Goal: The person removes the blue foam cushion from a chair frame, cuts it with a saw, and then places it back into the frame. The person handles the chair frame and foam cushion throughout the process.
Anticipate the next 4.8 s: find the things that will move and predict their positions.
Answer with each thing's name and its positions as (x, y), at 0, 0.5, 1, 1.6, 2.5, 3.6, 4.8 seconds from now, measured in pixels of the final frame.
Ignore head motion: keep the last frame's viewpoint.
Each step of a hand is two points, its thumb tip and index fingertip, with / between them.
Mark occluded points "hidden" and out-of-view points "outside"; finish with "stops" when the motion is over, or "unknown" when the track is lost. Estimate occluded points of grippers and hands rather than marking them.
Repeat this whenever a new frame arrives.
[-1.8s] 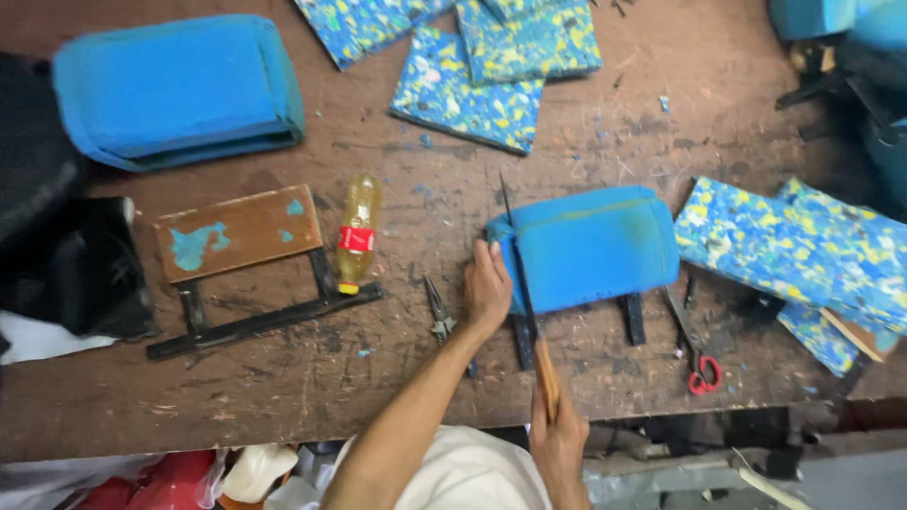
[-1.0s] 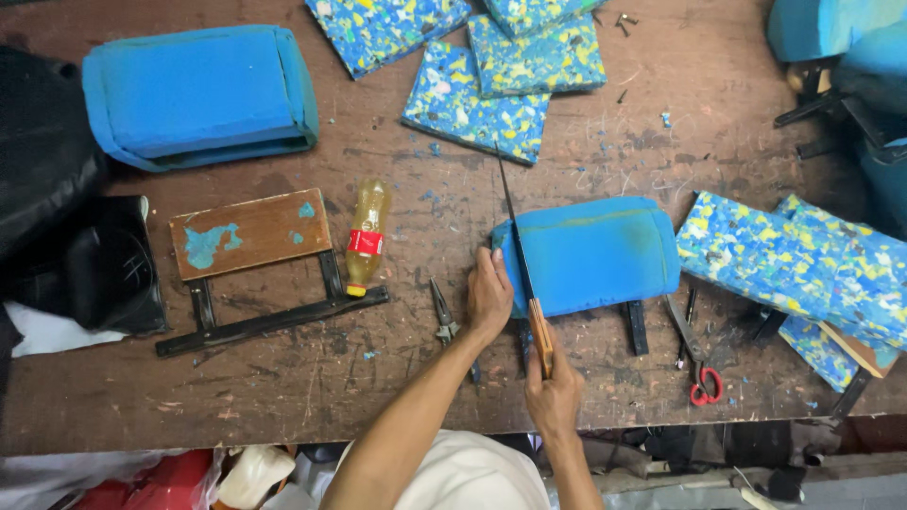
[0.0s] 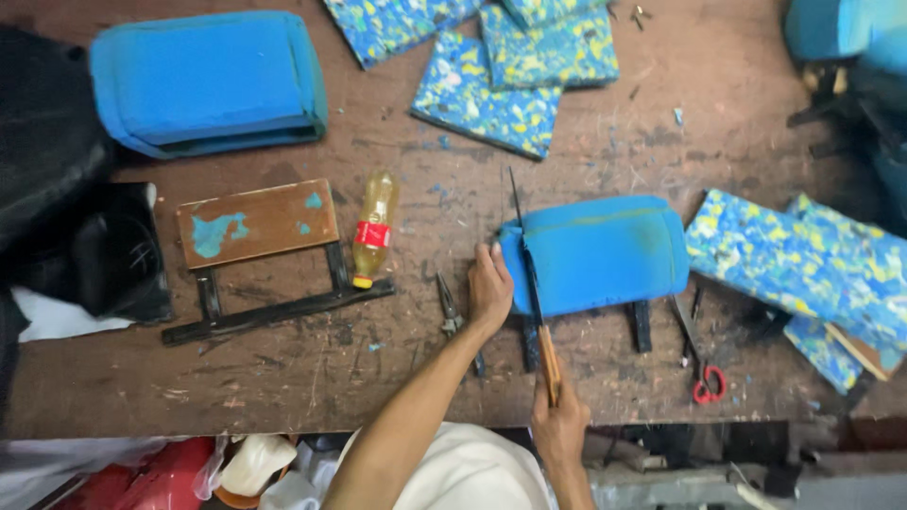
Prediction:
hand saw with orange handle: (540, 315) (554, 375) (545, 342) (555, 375) (551, 424) (716, 324) (732, 293)
blue foam cushion: (595, 255) (593, 254) (592, 252) (593, 254) (587, 255) (598, 251) (595, 274)
left hand: (499, 245)/(493, 254) (495, 249)/(493, 260) (498, 243)/(495, 253) (497, 244)/(493, 256) (486, 238)/(486, 249) (562, 289)/(597, 241) (569, 326)/(558, 256)
right hand: (542, 383)/(557, 357) (559, 437)/(574, 413) (549, 409)/(567, 383) (558, 441)/(576, 416) (556, 457)/(569, 432) (714, 399)/(736, 373) (597, 303)/(597, 256)

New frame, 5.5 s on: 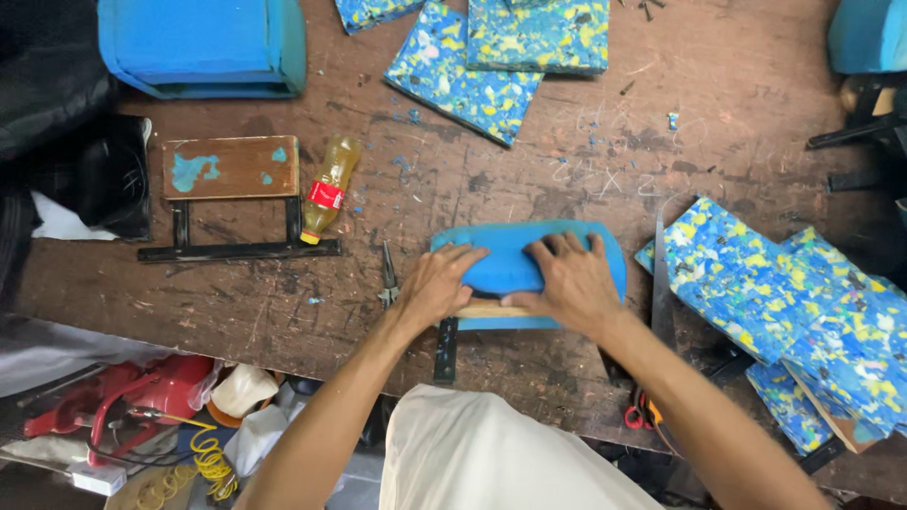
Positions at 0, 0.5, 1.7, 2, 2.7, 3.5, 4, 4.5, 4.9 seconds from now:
blue foam cushion: (519, 269) (522, 264) (522, 263) (520, 261) (521, 261) (532, 268) (540, 261) (542, 261) (544, 254)
wooden chair frame with black metal legs: (507, 309) (509, 302) (513, 296) (506, 300) (503, 299) (512, 312) (528, 299) (532, 299) (541, 292)
left hand: (461, 289)/(482, 249) (495, 299)/(484, 237) (470, 300)/(474, 235) (468, 291)/(473, 243) (458, 270)/(475, 230) (464, 284)/(480, 239) (474, 271)/(484, 226) (476, 269)/(484, 227) (497, 273)/(503, 216)
right hand: (508, 305)/(531, 252) (520, 284)/(535, 255) (523, 272)/(524, 235) (521, 280)/(525, 242) (493, 280)/(520, 222) (520, 279)/(514, 251) (520, 272)/(525, 225) (531, 270)/(533, 233) (554, 272)/(568, 233)

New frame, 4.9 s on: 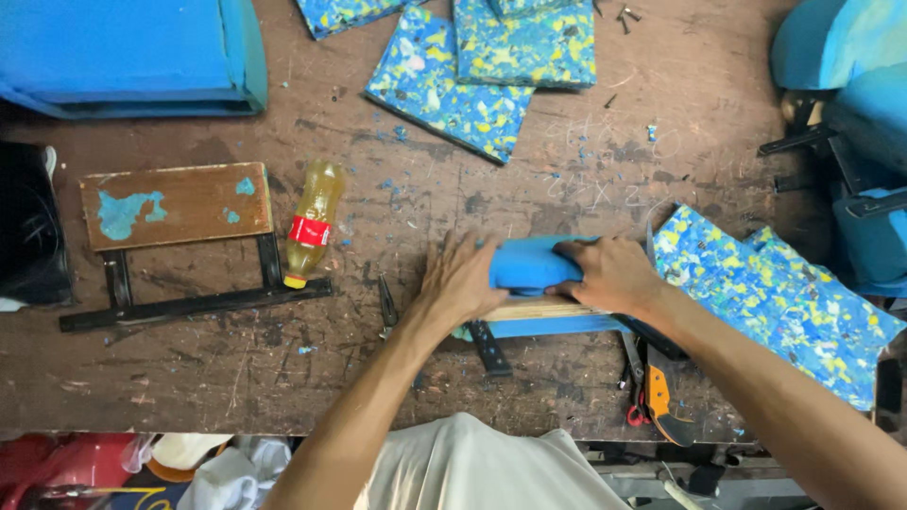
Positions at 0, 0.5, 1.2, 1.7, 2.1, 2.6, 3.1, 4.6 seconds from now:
blue foam cushion: (543, 272) (531, 288) (542, 275) (545, 269) (543, 270) (551, 277) (529, 272) (520, 277)
wooden chair frame with black metal legs: (541, 309) (536, 331) (541, 318) (543, 308) (546, 311) (548, 318) (537, 314) (535, 321)
left hand: (498, 295)/(498, 236) (516, 301)/(523, 264) (505, 288)/(521, 252) (505, 277)/(522, 238) (509, 286)/(521, 247) (506, 286)/(520, 251) (532, 303)/(545, 253) (534, 284)/(547, 232)
right hand: (555, 290)/(561, 249) (546, 299)/(552, 277) (576, 292)/(566, 253) (585, 294)/(578, 244) (589, 283)/(583, 251) (604, 311)/(585, 252) (585, 276)/(588, 236) (574, 290)/(576, 244)

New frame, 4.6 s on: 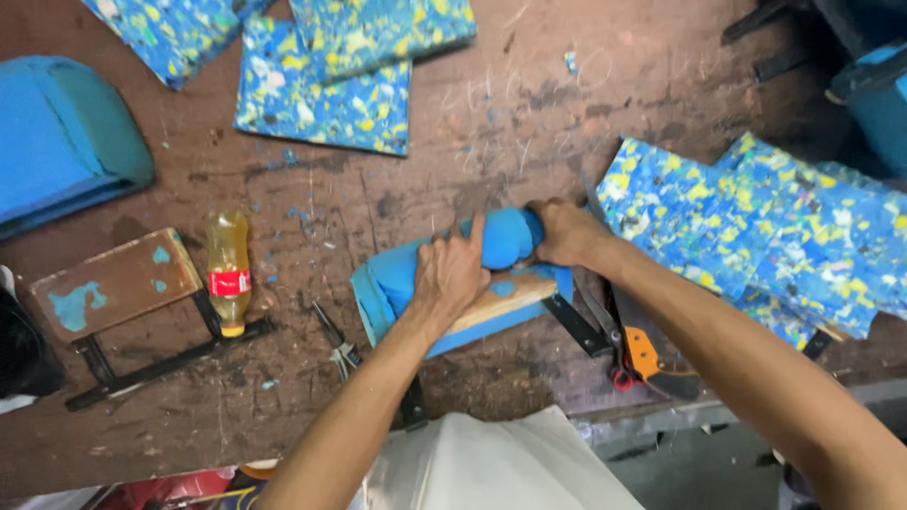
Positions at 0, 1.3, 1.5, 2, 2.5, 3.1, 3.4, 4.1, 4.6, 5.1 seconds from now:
blue foam cushion: (465, 261) (445, 257) (442, 244) (443, 261) (444, 259) (471, 246) (468, 248) (457, 232) (465, 240) (468, 270)
wooden chair frame with black metal legs: (490, 303) (464, 298) (462, 287) (453, 316) (447, 314) (455, 309) (461, 314) (472, 303) (480, 306) (490, 322)
left hand: (476, 267)/(475, 209) (473, 235)/(453, 198) (452, 273)/(406, 207) (415, 279)/(400, 245) (413, 254)/(406, 235) (423, 255)/(408, 230) (416, 243)/(395, 220) (401, 233)/(368, 194) (402, 228)/(369, 183) (414, 281)/(382, 222)
right hand: (531, 258)/(527, 205) (469, 262)/(461, 192) (470, 241)/(477, 203) (460, 281)/(475, 240) (448, 289)/(428, 258) (399, 302)/(433, 282) (419, 275)/(428, 278) (391, 275)/(404, 268) (400, 302)/(410, 276) (405, 311)/(406, 276)

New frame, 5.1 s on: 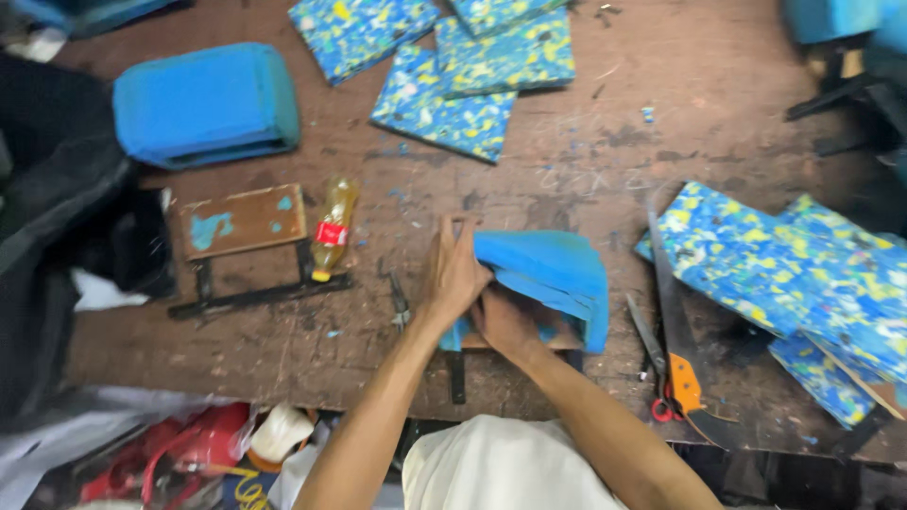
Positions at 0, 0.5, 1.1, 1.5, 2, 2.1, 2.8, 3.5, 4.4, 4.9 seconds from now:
blue foam cushion: (530, 272) (513, 278) (516, 272) (511, 274) (535, 252) (549, 236) (589, 222) (585, 222) (590, 228) (560, 261)
wooden chair frame with black metal legs: (539, 329) (500, 338) (494, 332) (498, 337) (517, 320) (528, 306) (553, 302) (552, 300) (556, 302) (510, 313)
left hand: (483, 268)/(470, 209) (449, 313)/(427, 303) (452, 312)/(428, 308) (435, 295)/(419, 292) (472, 274)/(474, 277) (492, 256)/(490, 260) (533, 244)/(515, 238) (535, 242)/(529, 242) (519, 255)/(533, 263) (473, 274)/(471, 268)
right hand: (464, 301)/(471, 272) (466, 308)/(458, 281) (465, 308)/(468, 275) (458, 308)/(456, 285) (473, 276)/(489, 245) (492, 255)/(503, 236) (547, 236)/(545, 238) (555, 240)/(554, 235) (558, 239)/(556, 242) (516, 293)/(515, 275)

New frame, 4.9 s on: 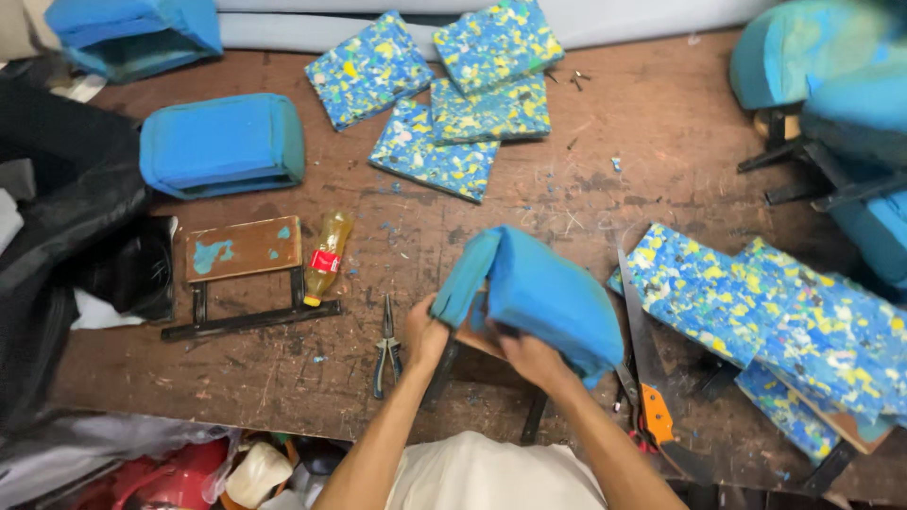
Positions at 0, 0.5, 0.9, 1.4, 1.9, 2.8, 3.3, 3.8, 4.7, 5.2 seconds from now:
blue foam cushion: (539, 297) (541, 333) (516, 328) (533, 285) (543, 288) (553, 286) (545, 316) (535, 311) (530, 320) (508, 317)
wooden chair frame with black metal legs: (490, 346) (484, 368) (472, 371) (509, 338) (517, 338) hidden hidden (566, 331) (557, 351) (524, 343)
left hand: (456, 307)/(455, 302) (448, 344)/(441, 304) (476, 319)/(515, 304) (500, 246)/(509, 228) (484, 262)/(493, 232) (547, 321)/(589, 273) (533, 307)/(565, 282) (527, 285)/(545, 273) (512, 297)/(532, 287) (500, 296)/(517, 283)
right hand: (497, 327)/(496, 311) (499, 368)/(501, 344) (476, 374)/(461, 349) (523, 360)/(530, 332) (585, 353)/(598, 339) (601, 323)/(618, 279) (590, 324)/(589, 315) (568, 318)/(578, 292) (566, 329)/(562, 313) (546, 327)/(544, 310)

